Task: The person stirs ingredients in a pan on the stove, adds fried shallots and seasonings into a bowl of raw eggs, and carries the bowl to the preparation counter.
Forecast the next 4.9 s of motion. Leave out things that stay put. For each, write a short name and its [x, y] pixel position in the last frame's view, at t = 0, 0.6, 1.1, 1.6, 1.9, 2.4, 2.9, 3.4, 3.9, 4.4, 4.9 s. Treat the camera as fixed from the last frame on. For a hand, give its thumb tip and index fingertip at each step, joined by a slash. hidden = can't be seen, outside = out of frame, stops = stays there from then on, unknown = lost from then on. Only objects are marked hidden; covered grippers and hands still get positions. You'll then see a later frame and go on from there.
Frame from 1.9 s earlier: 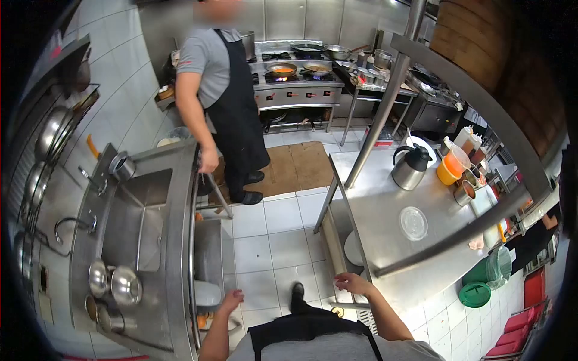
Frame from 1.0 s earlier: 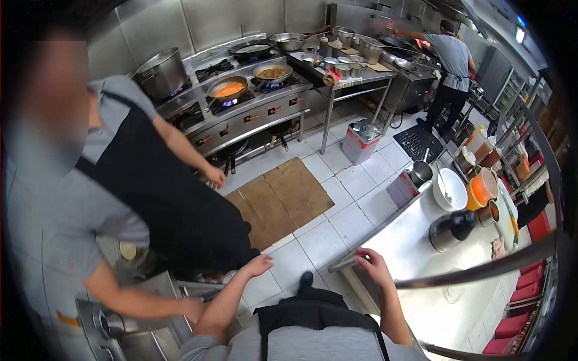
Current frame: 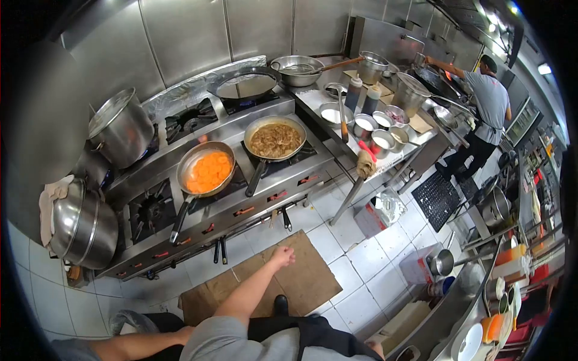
metal spoon: [463, 344] [463, 344] [463, 344] [463, 344] hidden hidden hidden [314, 127] [294, 124] hidden hidden
left hand: [293, 250]/[293, 253] [282, 197]/[283, 198] [277, 197]/[279, 197] [313, 205]/[313, 206] [324, 218]/[323, 220] unknown
right hand: [365, 345]/[367, 343] [384, 301]/[382, 301] [377, 288]/[377, 289] [374, 308]/[374, 307] [470, 321]/[468, 324] unknown

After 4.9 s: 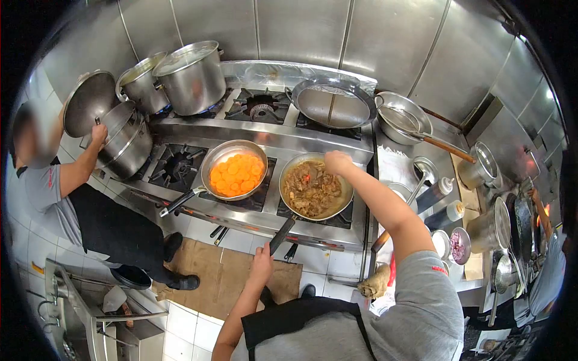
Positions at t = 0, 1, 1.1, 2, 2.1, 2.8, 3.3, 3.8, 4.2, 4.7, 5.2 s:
metal spoon: hidden hidden hidden hidden hidden [308, 189] [325, 186] [341, 182] [330, 181] [317, 179] [303, 177]
right hand: [329, 166]/[330, 164] [327, 172]/[328, 172] [329, 181]/[331, 181] [344, 190]/[342, 188] [346, 178]/[345, 176] [318, 192]/[318, 190] [343, 181]/[344, 182] [346, 189]/[347, 189] [350, 201]/[351, 201] [316, 201]/[314, 198] [316, 182]/[316, 182]

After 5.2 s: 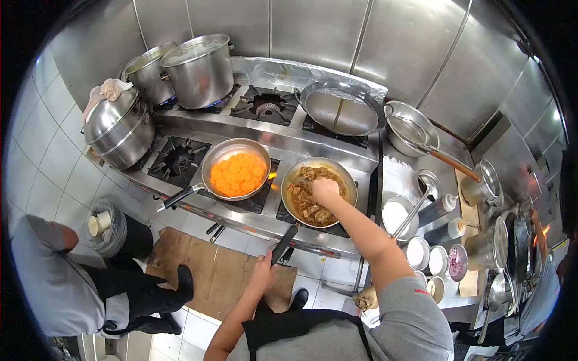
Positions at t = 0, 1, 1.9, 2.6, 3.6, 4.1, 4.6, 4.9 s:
metal spoon: [306, 183] hidden hidden [331, 222] [342, 336] [312, 215] [303, 200] [308, 213]
left hand: [275, 266]/[271, 252] [272, 265]/[269, 250] [272, 266]/[267, 251] [263, 286]/[262, 285] [292, 253]/[292, 255] [225, 315]/[225, 317] [211, 341]/[211, 344] [227, 350]/[229, 352]
right hand: [319, 189]/[319, 189] [347, 222]/[347, 222] [353, 205]/[354, 204] [340, 246]/[341, 239] [342, 351]/[343, 346] [324, 232]/[324, 226] [313, 212]/[314, 207] [322, 220]/[319, 215]

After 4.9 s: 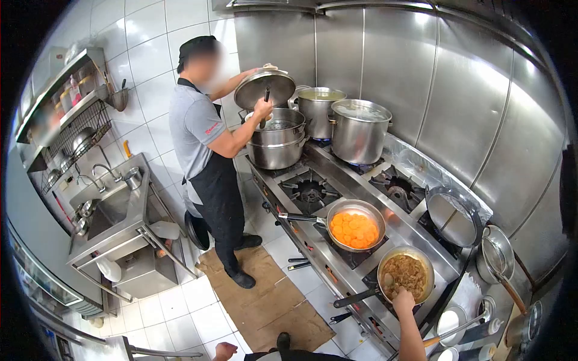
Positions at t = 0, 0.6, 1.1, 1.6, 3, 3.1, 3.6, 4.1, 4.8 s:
metal spoon: [392, 285] [399, 285] [395, 283] hidden [397, 285] [397, 285] [400, 283] [399, 285] [322, 303]
left hand: [235, 347]/[235, 349] [234, 351]/[232, 353] outside outside [252, 356]/[251, 357] [253, 355]/[252, 357] [254, 355]/[252, 357] outside outside
right hand: [399, 295]/[399, 291] [415, 290]/[415, 289] [409, 285]/[409, 288] [410, 282]/[414, 281] [407, 292]/[405, 288] [407, 293]/[405, 289] [413, 293]/[410, 288] [412, 291]/[413, 290] [349, 311]/[345, 308]

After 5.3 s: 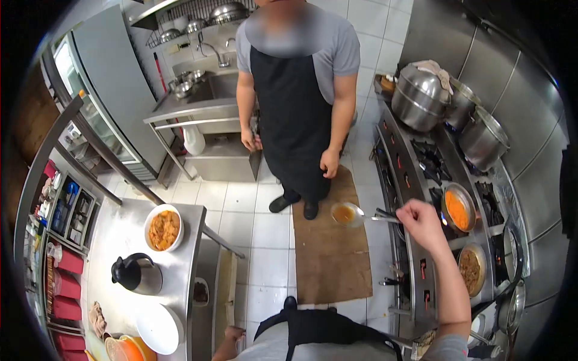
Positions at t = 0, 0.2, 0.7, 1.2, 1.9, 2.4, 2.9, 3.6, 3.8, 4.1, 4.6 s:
metal spoon: [363, 216] [364, 221] [432, 228] [456, 237] [460, 263] [460, 266] [446, 242] [418, 257] [418, 271] [416, 279] [410, 286]
left hand: [245, 331]/[242, 333] [252, 339]/[248, 341] [258, 343]/[251, 343] [257, 334]/[255, 336] [253, 337]/[249, 332] [251, 339]/[249, 335] [254, 340]/[250, 335] [255, 344]/[251, 340] stops
right hand: [402, 213]/[408, 220] [406, 206]/[411, 208] [473, 200]/[482, 201] [498, 211]/[503, 206] [501, 217]/[509, 210] [502, 216]/[510, 210] [494, 199]/[495, 194] [464, 193]/[470, 194] [464, 202]/[471, 199] [466, 205]/[470, 195] [465, 211]/[473, 203]

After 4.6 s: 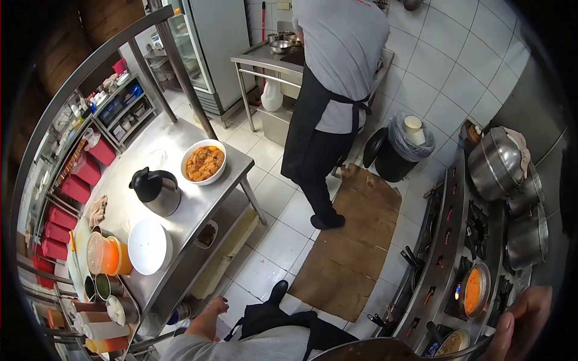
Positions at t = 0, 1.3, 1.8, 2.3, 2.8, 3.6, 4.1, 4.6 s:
metal spoon: [412, 356] hidden [413, 312] [475, 309] outside outside outside outside
black-handled frying pan of brown meat: [453, 344] [453, 344] [453, 344] [453, 344] [453, 344] [462, 356] stops
left hand: [227, 307]/[226, 302] [228, 306]/[226, 301] [228, 305]/[227, 300] [245, 283]/[244, 280] [306, 273]/[305, 269] [431, 337]/[441, 329] [426, 339]/[436, 335] [427, 340]/[435, 335]
right hand: [506, 311]/[513, 306] [511, 335]/[522, 318] [481, 295]/[486, 297] [473, 331]/[471, 334] outside outside outside outside

